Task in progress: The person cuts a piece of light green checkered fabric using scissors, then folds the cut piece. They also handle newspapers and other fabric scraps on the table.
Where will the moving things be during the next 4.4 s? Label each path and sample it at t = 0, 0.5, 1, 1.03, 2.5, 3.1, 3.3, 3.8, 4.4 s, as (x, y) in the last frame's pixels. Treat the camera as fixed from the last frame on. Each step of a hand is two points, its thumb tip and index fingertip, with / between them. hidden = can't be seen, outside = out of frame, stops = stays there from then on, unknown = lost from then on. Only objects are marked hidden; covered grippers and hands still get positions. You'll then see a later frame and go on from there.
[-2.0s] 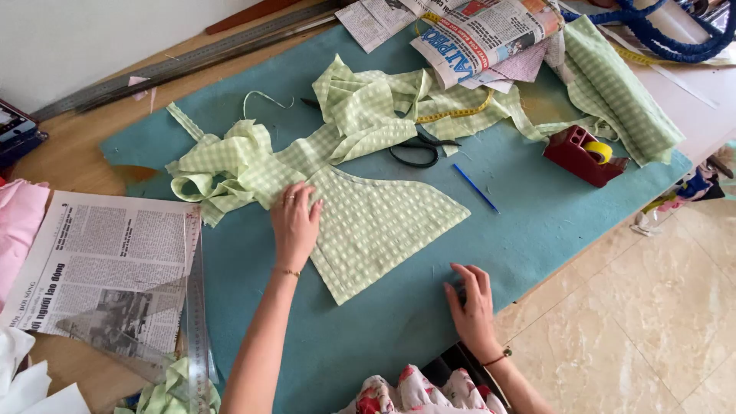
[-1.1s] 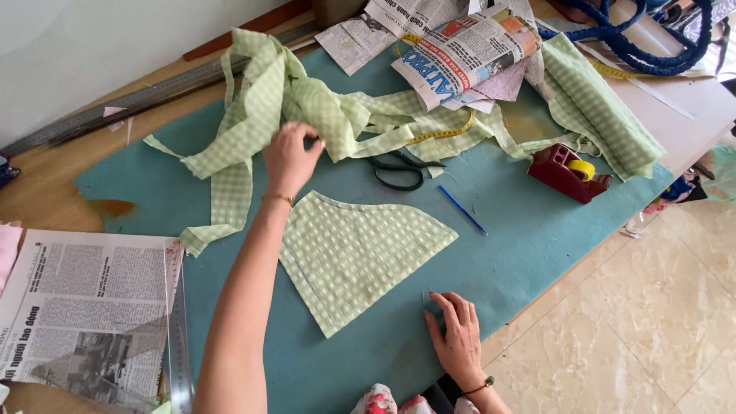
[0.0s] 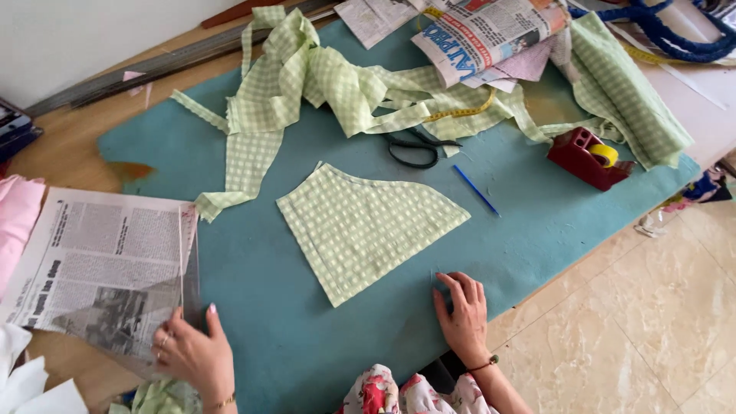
long clear ruler with red markings: (190, 293) (190, 332) (187, 341) (187, 340) (314, 310) (308, 310) (307, 310) (307, 310) (183, 259)
left hand: (213, 310)/(183, 317) (212, 367)/(180, 374) (208, 370)/(181, 378) (208, 370)/(181, 380) (299, 325)/(285, 334) (304, 315)/(282, 325) (305, 316)/(283, 327) (305, 316)/(281, 328) (184, 308)/(161, 310)
right hand: (435, 293)/(439, 275) (436, 296)/(434, 276) (435, 297)/(435, 278) (436, 297)/(435, 278) (416, 290)/(416, 262) (418, 288)/(417, 263) (417, 288)/(417, 262) (418, 287)/(417, 262) (427, 289)/(426, 261)

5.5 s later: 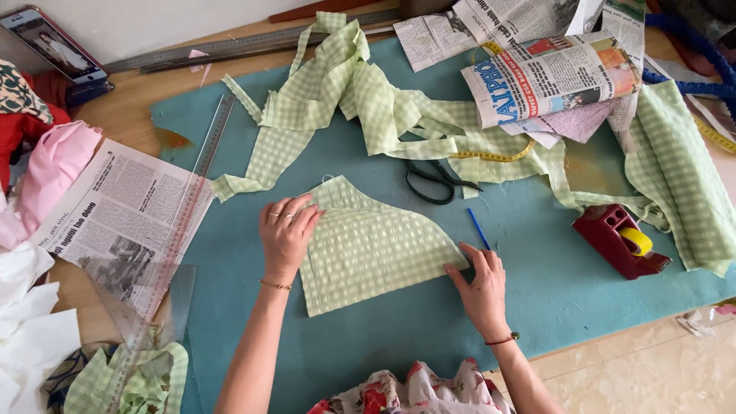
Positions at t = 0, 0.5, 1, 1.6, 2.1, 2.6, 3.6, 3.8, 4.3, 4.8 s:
green checkered sleeve-shaped fabric piece: (370, 247) (350, 319) (355, 267) (350, 257) (350, 261) (355, 275) (346, 270) stops
large black tailor's scissors: (421, 170) (421, 170) (421, 170) (421, 173) (491, 241) (495, 368) (473, 358) stops
left hand: (321, 211)/(313, 210) (199, 387)/(192, 359) (274, 165)/(265, 161) (423, 322)/(405, 274) (400, 361)/(394, 340) (414, 379)/(407, 366) (429, 304)/(427, 299) stops
right hand: (447, 266)/(462, 244) (460, 327)/(461, 312) (436, 236)/(437, 224) (440, 185)/(437, 160) (519, 291)/(527, 263) (520, 406)/(478, 372) (470, 374)/(472, 344) (466, 374)/(472, 342) (470, 367)/(474, 339) (470, 368)/(473, 342)

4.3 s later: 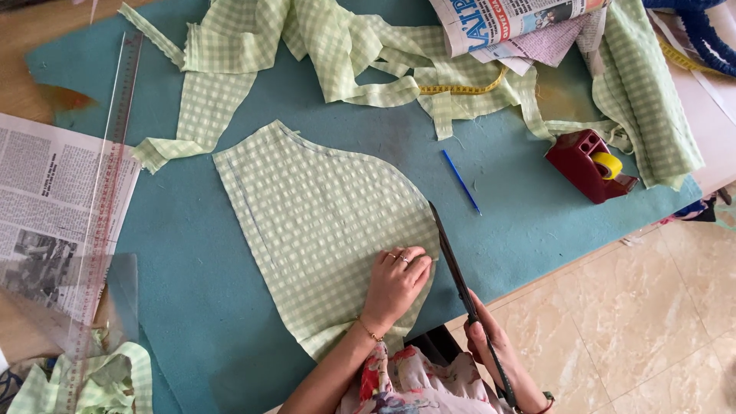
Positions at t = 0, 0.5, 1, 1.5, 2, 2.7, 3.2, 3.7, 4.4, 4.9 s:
large black tailor's scissors: (470, 308) (467, 309) (474, 307) (475, 293) (480, 287) (481, 285) (477, 284) (483, 355) (456, 335) (459, 331)
left hand: (428, 264)/(426, 261) (427, 264)/(426, 260) (427, 264)/(424, 261) (427, 263)/(423, 262) (428, 264)/(425, 262) (428, 266)/(425, 262) (432, 304)/(434, 271) (410, 311)/(409, 301) (404, 314)/(406, 303) (404, 314)/(404, 305)
right hand: (471, 322)/(467, 293) (470, 322)/(465, 295) (479, 323)/(472, 294) (477, 310)/(473, 281) (481, 304)/(478, 274) (484, 300)/(477, 272) (483, 294)/(471, 271) (498, 369)/(465, 345) (457, 346)/(452, 315) (457, 342)/(460, 310)

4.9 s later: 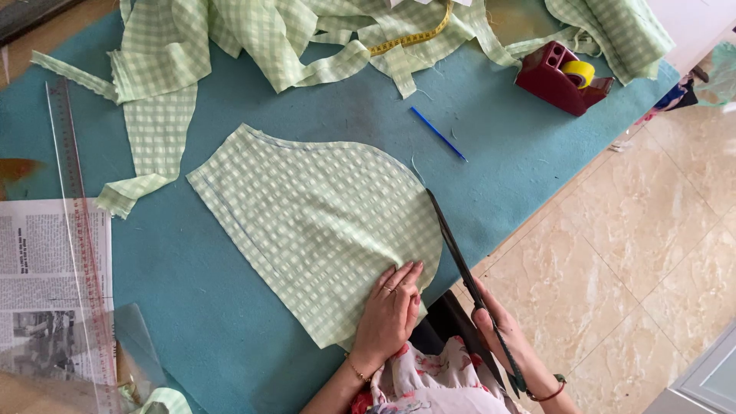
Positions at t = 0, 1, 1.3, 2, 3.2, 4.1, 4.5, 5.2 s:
large black tailor's scissors: (476, 299) (479, 287) (476, 289) (480, 266) (482, 226) (481, 196) (464, 175) (451, 162)
left hand: (418, 297)/(416, 288) (432, 237)/(430, 234) (431, 235)/(429, 232) (431, 238)/(427, 234) (428, 238)/(426, 234) (432, 233)/(430, 230) stops
right hand: (477, 308)/(473, 275) (484, 304)/(476, 273) (476, 303)/(472, 270) (488, 279)/(473, 252) (486, 242)/(472, 214) (484, 209)/(465, 184) (474, 189)/(451, 166) (455, 175)/(433, 153)

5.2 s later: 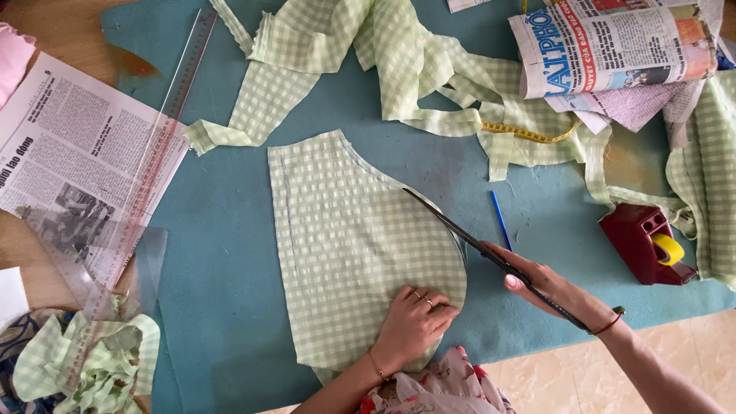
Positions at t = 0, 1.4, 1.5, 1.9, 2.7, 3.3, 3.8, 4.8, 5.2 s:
green checkered sleeve-shaped fabric piece: (363, 258) (362, 256) (363, 256) (362, 255) (361, 255) (362, 255) (353, 267) (357, 280) (347, 239)
large black tailor's scissors: (503, 263) (469, 239) (464, 236) (454, 235) (441, 232) (436, 230) (526, 259) (559, 242) (559, 242)
left hand: (450, 321)/(452, 316) (449, 318)/(450, 313) (448, 318)/(450, 313) (449, 318)/(450, 313) (449, 317)/(449, 313) (448, 314)/(449, 312) (449, 329)/(446, 319) (304, 164)/(289, 161) (200, 141)/(206, 137)
right hand: (502, 279)/(489, 243) (465, 254)/(457, 219) (462, 254)/(454, 218) (447, 250)/(444, 213) (434, 248)/(434, 209) (428, 246)/(430, 207) (506, 267)/(533, 233) (377, 391)/(399, 368) (507, 292)/(508, 286)

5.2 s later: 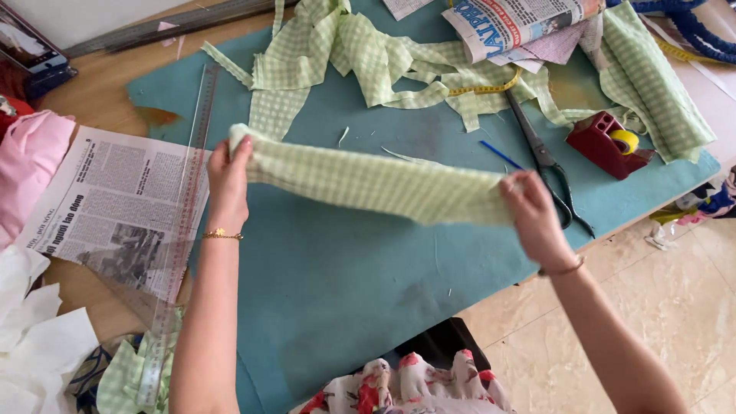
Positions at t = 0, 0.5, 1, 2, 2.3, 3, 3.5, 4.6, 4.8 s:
green checkered sleeve-shaped fabric piece: (374, 186) (367, 186) (371, 190) (414, 248) (413, 244) (408, 244) (451, 206) (400, 208) (397, 207)
left hand: (246, 141)/(248, 141) (274, 242)/(274, 239) (274, 233)/(271, 238) (304, 320)/(302, 329) (302, 315)/(301, 322) (294, 313)/(290, 324) (519, 262)/(511, 245) (298, 251)/(302, 246) (295, 256)/(276, 250)
right hand: (508, 189)/(507, 186) (480, 157)/(482, 146) (480, 186)/(486, 170) (530, 243)/(541, 228) (529, 245)/(539, 229) (529, 248)/(537, 230) (500, 240)/(482, 217) (523, 183)/(522, 172) (519, 183)/(521, 169)

